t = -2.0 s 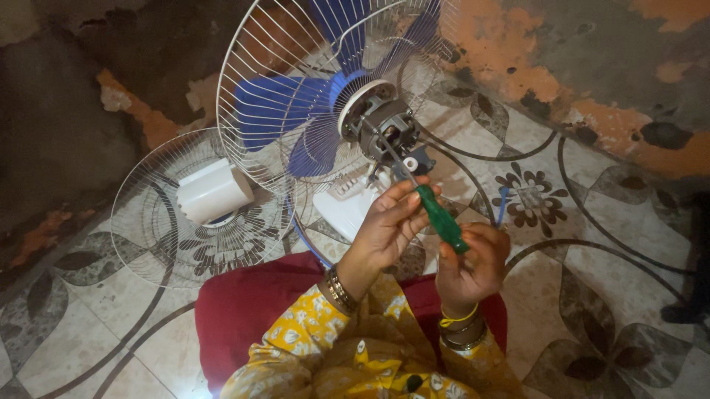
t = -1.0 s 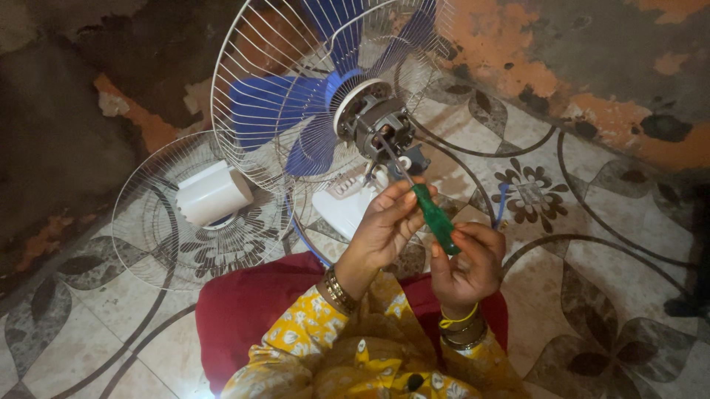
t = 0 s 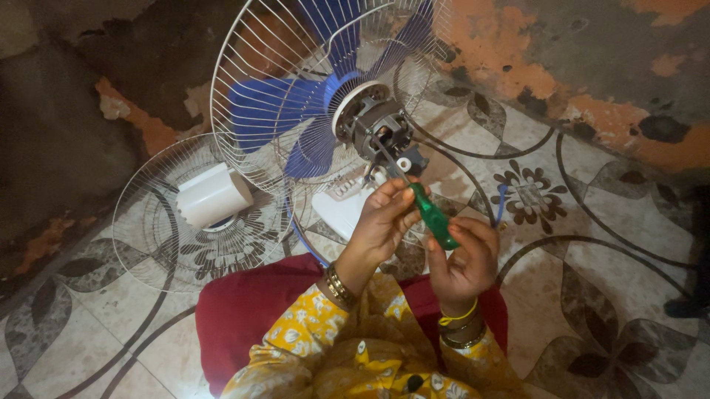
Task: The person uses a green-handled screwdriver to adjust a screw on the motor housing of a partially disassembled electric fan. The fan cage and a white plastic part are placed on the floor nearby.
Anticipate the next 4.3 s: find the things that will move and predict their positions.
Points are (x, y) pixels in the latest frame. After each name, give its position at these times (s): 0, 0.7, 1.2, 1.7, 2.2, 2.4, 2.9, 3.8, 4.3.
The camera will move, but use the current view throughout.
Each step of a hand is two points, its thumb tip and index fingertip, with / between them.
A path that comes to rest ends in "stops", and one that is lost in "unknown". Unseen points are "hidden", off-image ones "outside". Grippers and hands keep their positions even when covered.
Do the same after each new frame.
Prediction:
green-handled screwdriver: (419, 194) (412, 193) (390, 196) (387, 198) (379, 200) (378, 200) stops
table fan with blue blades: (349, 106) (356, 103) (363, 104) (366, 104) (369, 105) (373, 101) stops
left hand: (407, 194)/(410, 186) (406, 189)/(412, 186) (380, 196)/(400, 186) (376, 191)/(386, 190) (367, 198)/(394, 189) (365, 193)/(385, 190) (364, 202)/(393, 190) (362, 198)/(392, 188) (362, 195)/(378, 194)
right hand: (431, 235)/(453, 226) (422, 234)/(444, 217) (386, 257)/(417, 232) (383, 261)/(408, 234) (372, 261)/(400, 237) (382, 264)/(383, 239) (370, 259)/(403, 242) (368, 264)/(396, 238) (372, 262)/(375, 242)

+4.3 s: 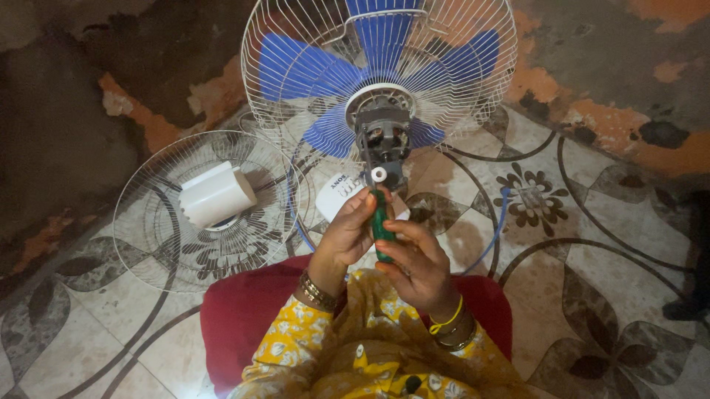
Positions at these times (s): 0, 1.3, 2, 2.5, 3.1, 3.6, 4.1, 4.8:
green-handled screwdriver: (378, 199) (377, 200) (376, 200) (379, 197) (379, 195) (382, 196) (393, 200) (454, 195)
left hand: (368, 196)/(383, 196) (372, 197)/(385, 202) (370, 197)/(382, 202) (371, 190)/(385, 197) (367, 190)/(384, 192) (375, 188)/(387, 196) (397, 211)/(411, 199) (393, 181)/(359, 147)
right hand: (377, 264)/(380, 243) (373, 268)/(376, 245) (372, 267)/(374, 246) (378, 259)/(383, 238) (373, 261)/(381, 240) (375, 258)/(398, 234) (392, 243)/(406, 225) (449, 229)/(459, 214)

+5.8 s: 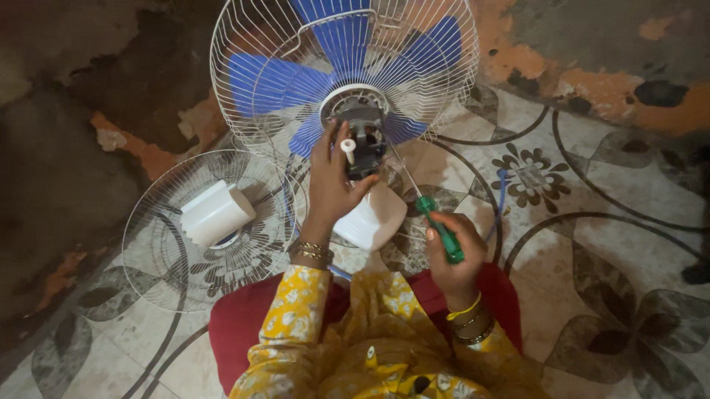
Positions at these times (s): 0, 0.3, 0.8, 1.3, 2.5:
green-handled screwdriver: (423, 201) (422, 201) (412, 209) (404, 204) (427, 176)
left hand: (382, 176)/(344, 123) (377, 186)/(362, 117) (378, 185)/(361, 121) (378, 184)/(361, 126) (377, 184)/(365, 133)
right hand: (432, 229)/(435, 215) (431, 231)/(434, 216) (423, 234)/(425, 221) (414, 234)/(422, 216) (431, 186)/(451, 180)

